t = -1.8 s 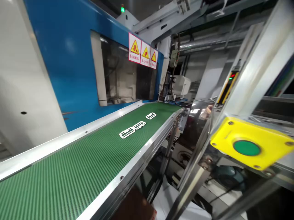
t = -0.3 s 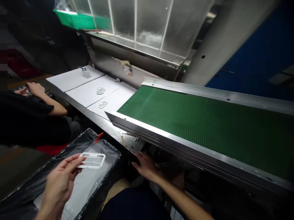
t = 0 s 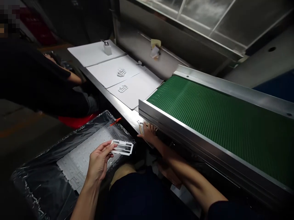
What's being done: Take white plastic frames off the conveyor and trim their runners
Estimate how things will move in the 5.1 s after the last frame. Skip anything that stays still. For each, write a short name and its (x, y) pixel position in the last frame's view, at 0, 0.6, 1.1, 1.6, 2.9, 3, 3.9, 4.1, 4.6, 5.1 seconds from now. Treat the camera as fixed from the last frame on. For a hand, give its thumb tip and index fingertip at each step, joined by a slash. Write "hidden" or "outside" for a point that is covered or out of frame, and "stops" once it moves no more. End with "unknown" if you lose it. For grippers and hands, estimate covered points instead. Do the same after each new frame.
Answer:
white plastic frame: (122, 147) (128, 146) (137, 146) (138, 150) (142, 153) (142, 153) (142, 158) (145, 172) (150, 185) (153, 186)
cutting pliers with beige handles: (142, 127) (149, 130) (163, 144) (164, 148) (164, 150) (164, 150) (161, 152) (158, 164) (173, 175) (175, 177)
left hand: (115, 143)/(113, 141) (123, 143)/(122, 139) (135, 144)/(134, 140) (137, 149)/(136, 144) (136, 152)/(138, 151) (137, 153)/(138, 151) (141, 153)/(141, 155) (151, 162)/(150, 165) (161, 169)/(159, 174) (166, 171)/(163, 178)
right hand: (138, 135)/(144, 123) (148, 137)/(146, 135) (157, 151)/(158, 150) (159, 155)/(156, 154) (159, 156)/(161, 162) (159, 155)/(162, 162) (155, 158)/(158, 164) (154, 169)/(156, 174) (182, 185)/(173, 168) (184, 185)/(185, 179)

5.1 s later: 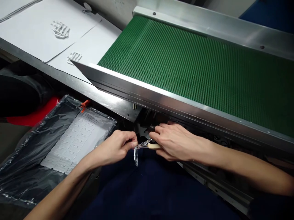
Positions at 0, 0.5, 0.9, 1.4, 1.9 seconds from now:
cutting pliers with beige handles: (149, 144) (161, 136) (158, 140) (158, 143) (159, 147)
left hand: (137, 142)/(135, 150) (139, 142)/(142, 138) (137, 129)/(150, 137) (142, 134)/(154, 144) (143, 137)/(154, 150)
right hand: (157, 149)/(158, 142) (164, 140)/(164, 137) (162, 145)/(161, 136) (162, 150)/(163, 140) (163, 153)/(166, 147)

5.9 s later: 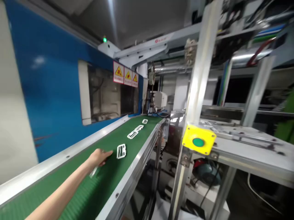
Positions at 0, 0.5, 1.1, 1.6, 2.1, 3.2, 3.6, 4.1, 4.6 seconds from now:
white plastic frame: (95, 170) (112, 163) hidden hidden hidden hidden hidden hidden hidden
white plastic frame: (121, 151) (123, 149) outside hidden hidden hidden hidden hidden hidden
left hand: (114, 149)/(111, 155) (125, 150)/(122, 152) outside unknown

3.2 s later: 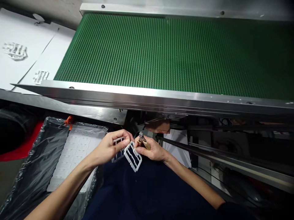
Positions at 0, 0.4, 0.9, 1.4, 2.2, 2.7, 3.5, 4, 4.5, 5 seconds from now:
white plastic frame: (119, 150) (121, 147) hidden hidden (132, 146) (129, 150) (131, 152) (131, 149) (125, 145) (122, 147)
white plastic frame: (133, 156) (133, 162) (135, 165) (137, 164) (140, 156) (139, 149) (138, 150) (137, 147) (133, 140) (129, 141)
cutting pliers with beige handles: (144, 141) (151, 146) (151, 148) (151, 148) (163, 138) (159, 138) (159, 139) (162, 131) (153, 135) (152, 134)
left hand: (132, 139)/(130, 145) (133, 145)/(130, 152) (134, 148)/(133, 154) (137, 146)/(134, 152) (145, 150)/(143, 146) (136, 137)/(145, 132) (137, 138)/(147, 136) (134, 134)/(144, 131) (130, 128)/(137, 122) (126, 130)/(134, 125)
right hand: (136, 149)/(136, 148) (156, 151)/(151, 145) (163, 152)/(155, 144) (164, 151)/(161, 146) (167, 142)/(174, 146) (163, 140)/(158, 134) (166, 141)/(164, 138) (161, 136)/(159, 136) (147, 143)/(149, 142) (144, 142)/(146, 141)

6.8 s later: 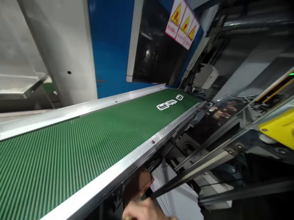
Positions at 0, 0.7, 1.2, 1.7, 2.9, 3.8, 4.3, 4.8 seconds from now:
white plastic frame: (163, 106) (163, 109) outside outside outside outside outside outside
cutting pliers with beige handles: hidden (157, 105) (135, 218) outside outside outside outside outside

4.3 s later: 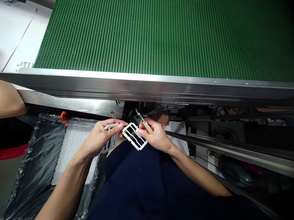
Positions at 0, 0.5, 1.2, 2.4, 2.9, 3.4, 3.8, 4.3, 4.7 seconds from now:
white plastic frame: (110, 137) (115, 131) (117, 142) (125, 141) (125, 140) (122, 135) (121, 145) (123, 145) (123, 147)
white plastic frame: (111, 136) (115, 130) (117, 142) (126, 141) (126, 140) (122, 135) (122, 143) (124, 144) (125, 146)
white plastic frame: (135, 136) (133, 143) (132, 158) (134, 158) (134, 159) (134, 154) (138, 141) (127, 141) (127, 144)
cutting pliers with beige handles: (145, 123) (142, 129) (149, 139) (150, 143) (149, 141) (140, 139) (152, 131) stops
left hand: (125, 125)/(127, 124) (127, 133)/(125, 137) (130, 145)/(127, 150) (135, 144)/(130, 149) (137, 143)/(130, 149) (134, 137)/(134, 142) (129, 124)/(137, 125) (124, 121)/(135, 128) (127, 125)/(136, 131)
right hand: (139, 130)/(141, 130) (137, 138)/(139, 136) (153, 143)/(151, 139) (163, 142)/(161, 140) (162, 138)/(161, 139) (134, 154)/(136, 145) (141, 137)/(146, 137) (152, 135)/(150, 127) (155, 134)/(151, 127)

